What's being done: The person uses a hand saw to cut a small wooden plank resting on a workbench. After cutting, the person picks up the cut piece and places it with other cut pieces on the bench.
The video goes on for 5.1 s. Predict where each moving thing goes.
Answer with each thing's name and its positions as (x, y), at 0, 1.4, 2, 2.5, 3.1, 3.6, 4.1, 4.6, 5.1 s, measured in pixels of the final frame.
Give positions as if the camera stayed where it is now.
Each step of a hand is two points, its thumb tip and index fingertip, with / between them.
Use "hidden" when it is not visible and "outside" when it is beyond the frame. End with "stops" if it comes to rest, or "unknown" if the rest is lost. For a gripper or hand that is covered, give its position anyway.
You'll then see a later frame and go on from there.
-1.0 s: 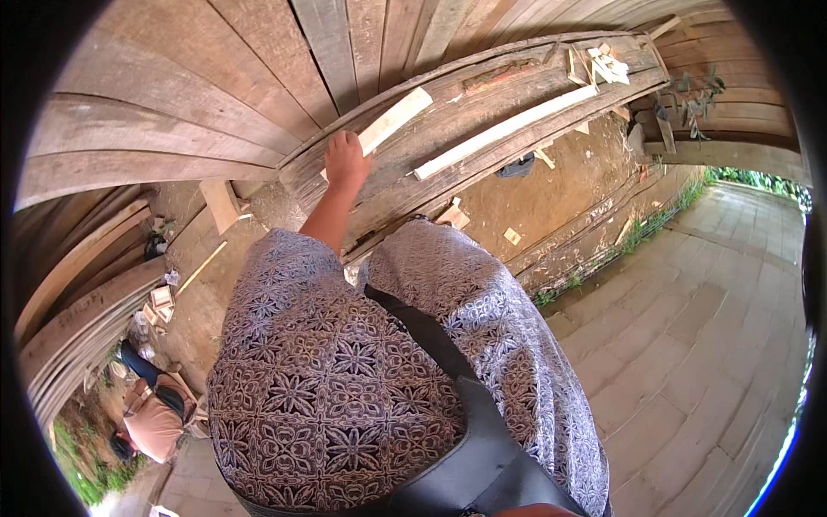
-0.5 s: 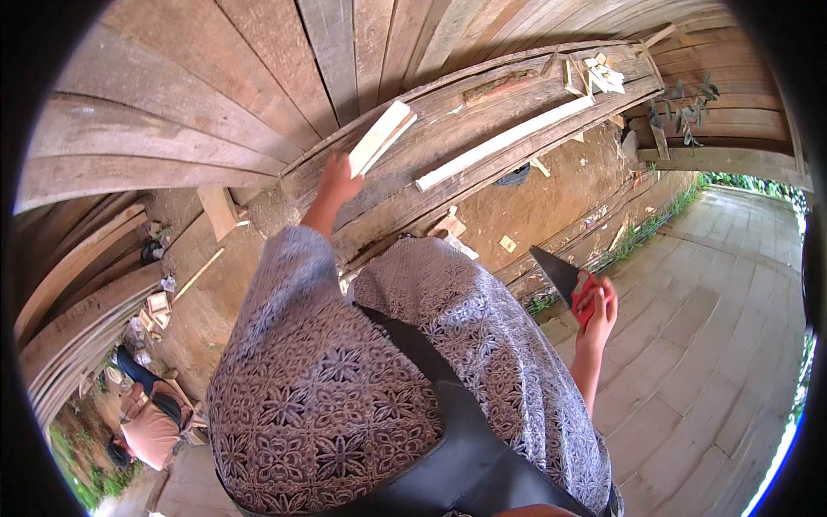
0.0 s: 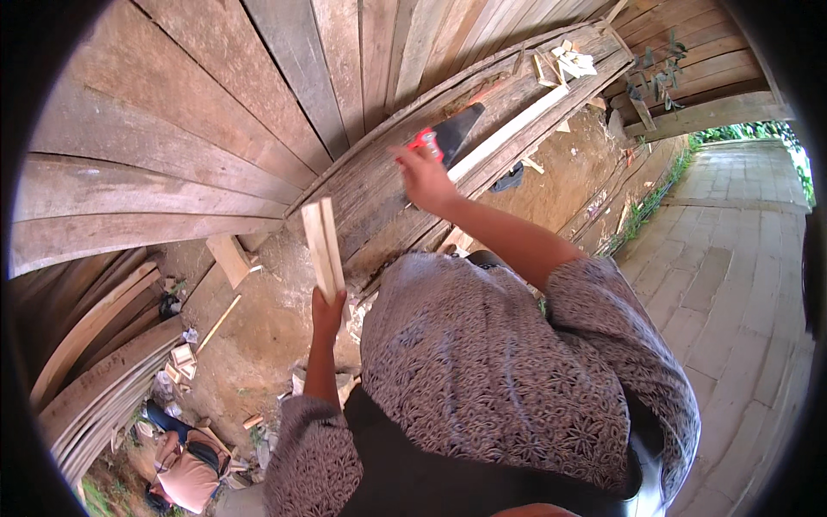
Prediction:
bundle of wooden planks: (323, 249) (577, 133) (563, 128) (598, 256) (639, 196) (657, 198) (654, 208) (633, 185) (609, 99)
small pale wood blocks: (572, 58) (572, 58) (572, 58) (572, 58) (572, 58) (558, 65) (546, 69) (557, 50) (630, 64)
left hand: (343, 290)/(330, 288) (582, 171)/(560, 152) (585, 142)/(571, 140) (590, 251)/(585, 246) (635, 188)/(627, 192) (654, 191)/(646, 196) (651, 202)/(645, 208) (630, 173)/(619, 181) (617, 95)/(595, 90)
right hand: (405, 171)/(393, 150) (583, 136)/(568, 136) (589, 180)/(568, 146) (598, 135)/(593, 133) (567, 74)/(558, 61) (559, 77)/(553, 69) (544, 78)/(536, 70) (550, 64)/(542, 59) (616, 79)/(600, 75)

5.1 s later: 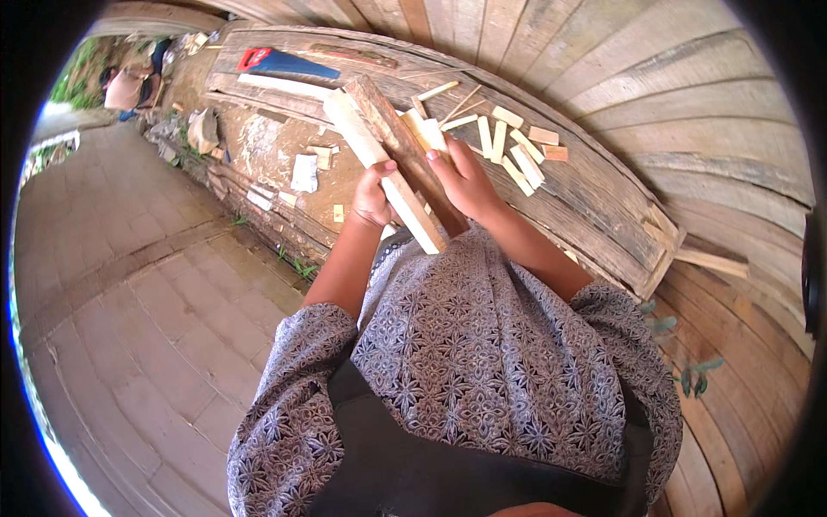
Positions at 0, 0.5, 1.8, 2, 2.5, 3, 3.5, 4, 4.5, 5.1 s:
bundle of wooden planks: (390, 162) (387, 175) (322, 241) (318, 241) (345, 210) (379, 173) (368, 198) (372, 190) (384, 186) (468, 142)
small pale wood blocks: (425, 133) (427, 154) (343, 218) (340, 219) (361, 193) hidden hidden hidden hidden hidden
short pale wood strips: (522, 169) (522, 169) (523, 169) (531, 168) (433, 164) (373, 157) (353, 199) (364, 195) (394, 165) (495, 150)
left hand: (392, 163)/(409, 144) (393, 155)/(412, 147) (318, 217)/(324, 201) (314, 217)/(321, 200) (351, 194)/(368, 181) (371, 165)/(401, 146) (337, 190)/(376, 159) (340, 184)/(386, 153) (367, 170)/(389, 150) (494, 159)/(490, 149)
right hand: (430, 154)/(430, 134) (406, 185)/(420, 139) (513, 187)/(534, 176) (514, 184)/(535, 179) (429, 181)/(431, 153) (379, 183)/(403, 124) (377, 189)/(362, 165) (389, 187)/(376, 175) (407, 195)/(397, 173) (457, 187)/(501, 142)

